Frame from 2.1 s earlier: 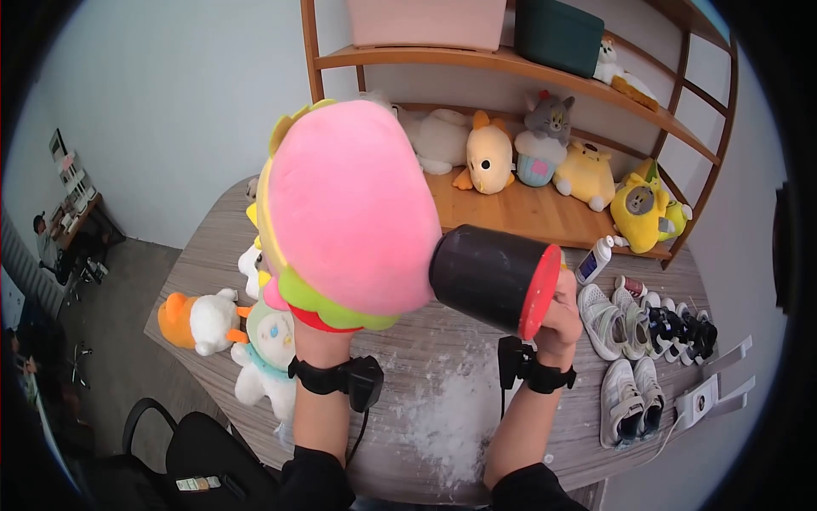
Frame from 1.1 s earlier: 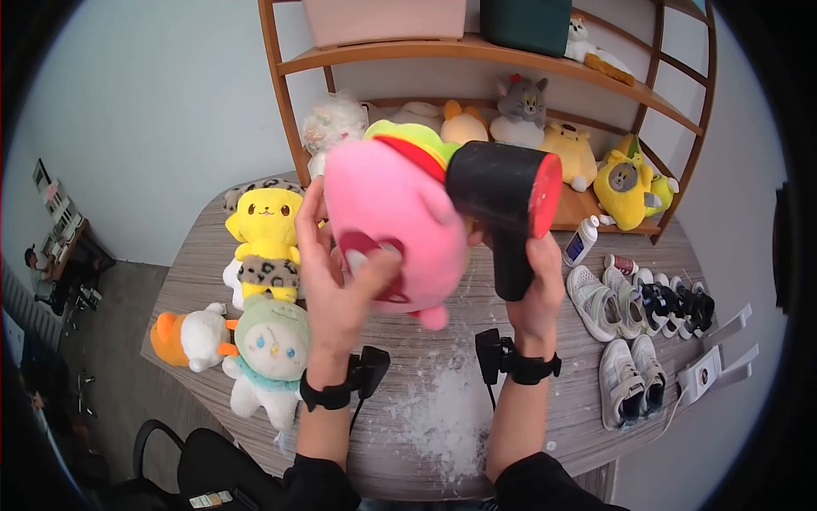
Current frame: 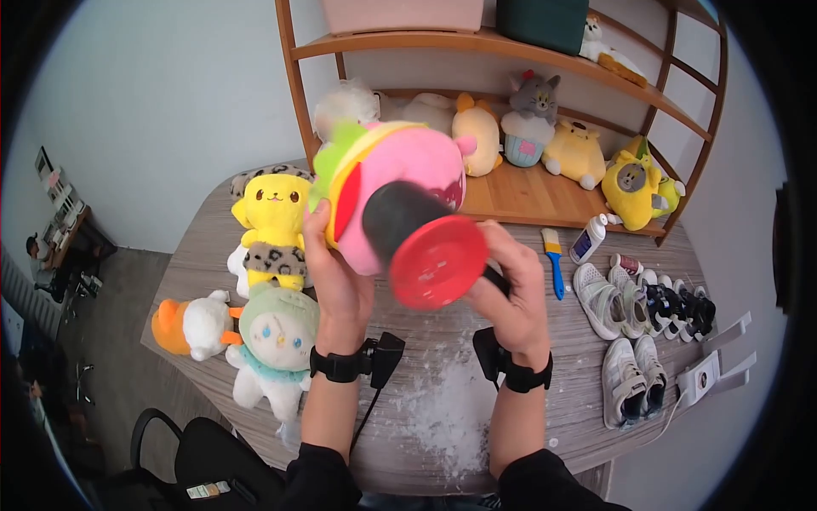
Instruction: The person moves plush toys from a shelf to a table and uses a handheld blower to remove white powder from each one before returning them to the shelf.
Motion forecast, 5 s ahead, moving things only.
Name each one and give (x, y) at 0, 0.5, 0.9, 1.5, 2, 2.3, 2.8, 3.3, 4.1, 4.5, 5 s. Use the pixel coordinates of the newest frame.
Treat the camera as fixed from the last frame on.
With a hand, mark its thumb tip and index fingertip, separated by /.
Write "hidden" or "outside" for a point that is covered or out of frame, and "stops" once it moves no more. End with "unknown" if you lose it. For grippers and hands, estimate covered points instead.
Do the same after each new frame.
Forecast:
pink burger plush with bear face: (383, 185) (378, 175) (373, 192) (369, 171) (316, 163) (281, 166) (335, 173) (423, 209) (548, 178) (552, 172) (552, 171)
black and red handheld blower: (431, 249) (409, 268) (477, 233) (502, 215) (407, 276) (434, 245) (397, 260) (400, 267) stops
left hand: (319, 204)/(350, 182) (296, 223)/(326, 194) (301, 244)/(308, 219) (287, 209)/(332, 176) (243, 217)/(279, 176) (207, 226)/(236, 179) (257, 216)/(285, 182) (384, 217)/(371, 177) (280, 201)/(291, 183) (248, 204)/(269, 189) (239, 207)/(258, 193)
right hand: (455, 289)/(453, 243) (440, 308)/(438, 259) (505, 277)/(487, 229) (517, 263)/(497, 220) (434, 311)/(443, 267) (449, 275)/(460, 246) (415, 292)/(415, 272) (469, 214)/(426, 207) (549, 169)/(551, 183) (537, 170)/(575, 160) (532, 193)/(533, 157)

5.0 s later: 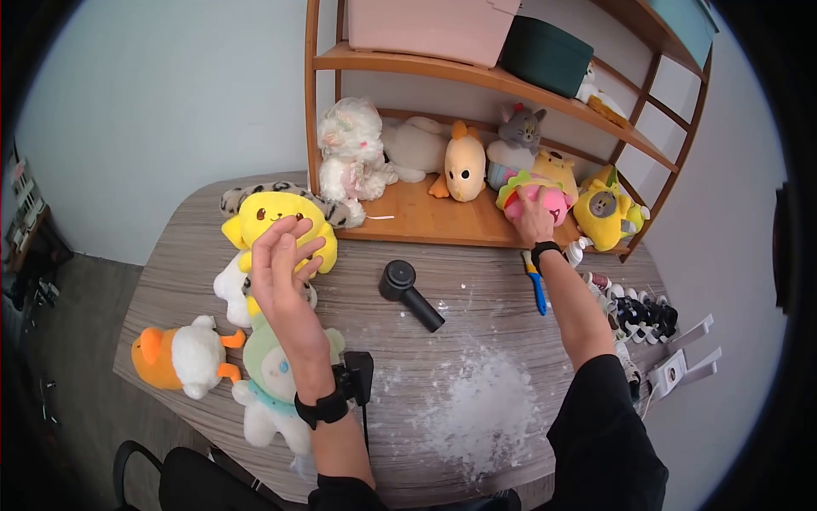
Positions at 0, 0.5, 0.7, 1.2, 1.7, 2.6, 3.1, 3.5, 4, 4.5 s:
pink burger plush with bear face: (535, 199) (552, 212) stops
black and red handheld blower: (407, 291) (407, 291) (407, 291) (407, 291) (407, 291) (454, 295) (505, 228) (527, 248) (527, 235) (512, 235)
white plush with green frog hood: (273, 381) (273, 381) (273, 381) (273, 381) (295, 368) (379, 242) (407, 268) (443, 233) (427, 231) (412, 224)
left hand: (281, 236)/(292, 218) (296, 236)/(300, 223) (284, 244)/(270, 238) (312, 305)/(256, 272) (304, 361)/(260, 319) (364, 248)/(328, 228) (407, 244)/(375, 233) (448, 255)/(419, 211) (459, 276)/(436, 246) (455, 274)/(415, 236)
right hand: (517, 219)/(521, 187) (529, 216)/(541, 189) (527, 228)/(539, 191) (431, 309)/(449, 282) (426, 322)/(438, 297) (446, 293)/(451, 295) (491, 264)/(489, 251) (492, 259)/(496, 247) (493, 266)/(499, 243) (523, 253)/(510, 260)

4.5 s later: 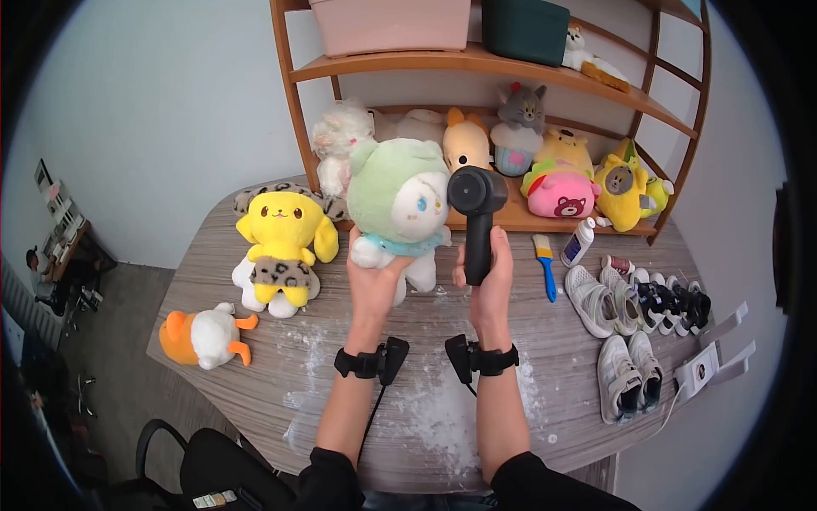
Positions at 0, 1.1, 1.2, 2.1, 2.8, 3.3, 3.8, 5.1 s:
black and red handheld blower: (477, 211) (476, 212) (467, 216) (445, 230) (485, 216) (458, 225) (451, 238) (456, 225)
white plush with green frog hood: (400, 211) (406, 216) (398, 218) (390, 220) (375, 226) (352, 212) (377, 223) (382, 202)
left hand: (419, 253)/(383, 219) (400, 259)/(376, 213) (389, 260)/(369, 211) (379, 257)/(360, 208) (357, 263)/(349, 226) (373, 251)/(370, 226) (406, 253)/(399, 227) (404, 250)/(375, 216)
right hand: (489, 229)/(479, 238) (494, 233)/(457, 236) (484, 237)/(454, 235) (458, 250)/(444, 240) (509, 232)/(469, 242) (482, 241)/(446, 252) (469, 258)/(450, 248) (478, 247)/(443, 243)

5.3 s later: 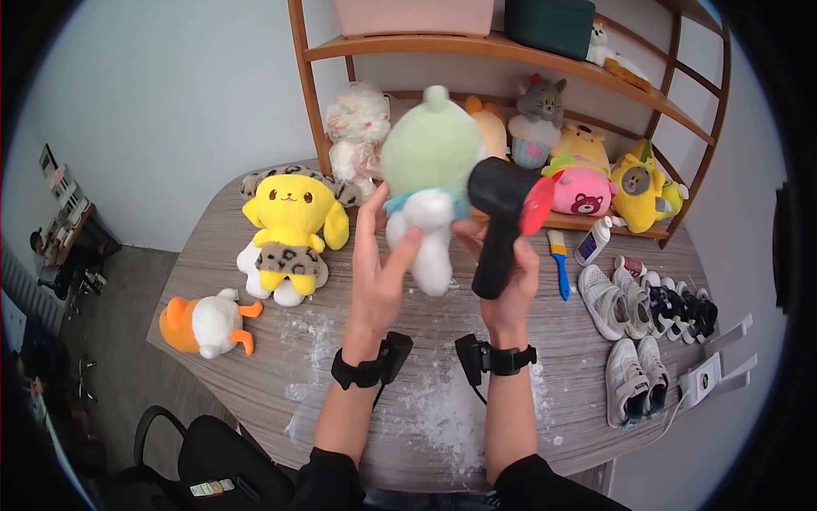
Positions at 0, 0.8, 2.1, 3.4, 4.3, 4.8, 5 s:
black and red handheld blower: (507, 211) (509, 233) (492, 223) (527, 216) (462, 233) stops
white plush with green frog hood: (428, 185) (428, 207) (414, 190) (421, 199) (334, 172) (341, 175) (343, 178)
left hand: (411, 230)/(391, 190) (400, 219)/(435, 208) (432, 238)/(387, 201) (401, 254)/(365, 216) (373, 217)/(349, 190) (302, 216)/(331, 185) (324, 208)/(326, 189)
right hand: (525, 238)/(481, 229) (534, 257)/(487, 252) (513, 247)/(479, 237) (545, 236)/(502, 238) (491, 253)/(452, 258) (494, 256)/(459, 257) (492, 254)/(459, 252)

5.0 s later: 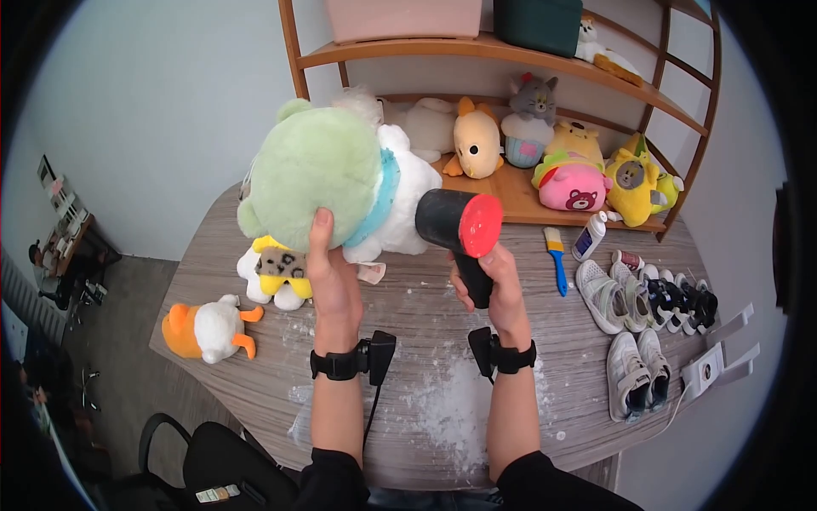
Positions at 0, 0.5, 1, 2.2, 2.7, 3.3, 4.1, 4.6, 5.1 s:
black and red handheld blower: (461, 233) (402, 258) (442, 248) (446, 241) (508, 211) (522, 215) (500, 212) (473, 215) (434, 234)
white plush with green frog hood: (337, 181) (332, 182) (347, 181) (334, 181) (349, 188) (444, 177) (397, 201) (378, 195) (356, 184)
left hand: (320, 210)/(322, 193) (344, 214)/(340, 194) (351, 214)/(343, 186) (309, 215)/(322, 186) (369, 211)/(346, 192) (394, 231)/(385, 200) (354, 210)/(353, 186) (356, 209)/(337, 186) (323, 210)/(329, 190)
right hand: (485, 251)/(453, 250) (428, 279)/(418, 269) (476, 266)/(443, 259) (476, 257)/(447, 262) (496, 238)/(491, 226) (478, 240)/(491, 221) (495, 228)/(478, 232) (494, 234)/(460, 230) (448, 254)/(432, 247)

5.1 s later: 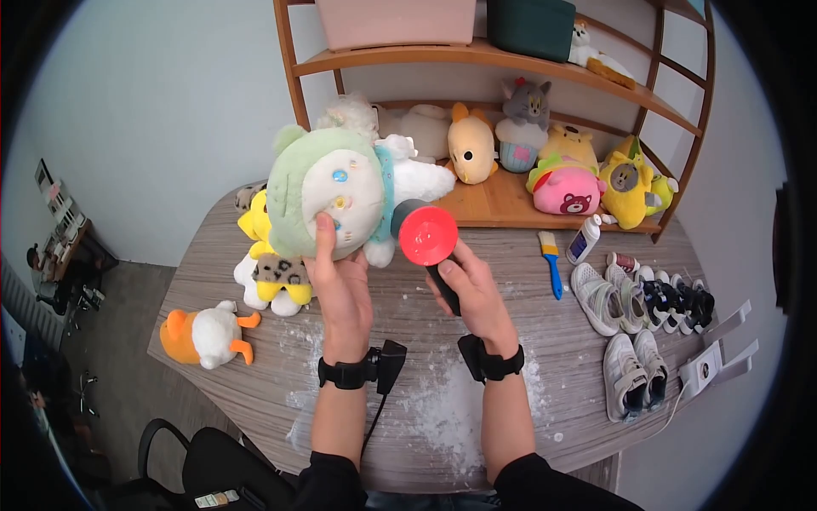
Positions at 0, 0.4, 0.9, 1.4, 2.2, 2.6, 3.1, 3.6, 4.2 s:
black and red handheld blower: (428, 240) (408, 253) (419, 245) (445, 229) (489, 216) (458, 232) (440, 250) (510, 212) (516, 225)
white plush with green frog hood: (351, 192) (327, 195) (332, 190) (318, 188) (365, 210) (387, 221) (360, 209) (406, 215) (402, 210)
left hand: (319, 217)/(325, 197) (286, 223)/(305, 198) (291, 221)/(308, 196) (284, 225)/(287, 199) (358, 225)/(322, 196) (403, 235)/(356, 205) (341, 213)/(319, 206) (423, 251)/(374, 199) (421, 254)/(358, 200)
right hand: (442, 260)/(426, 253) (426, 273)/(415, 266) (438, 265)/(416, 254) (460, 247)/(447, 250) (498, 234)/(475, 232) (483, 254)/(449, 255) (471, 267)/(439, 255) (534, 234)/(488, 237) (543, 253)/(494, 253)

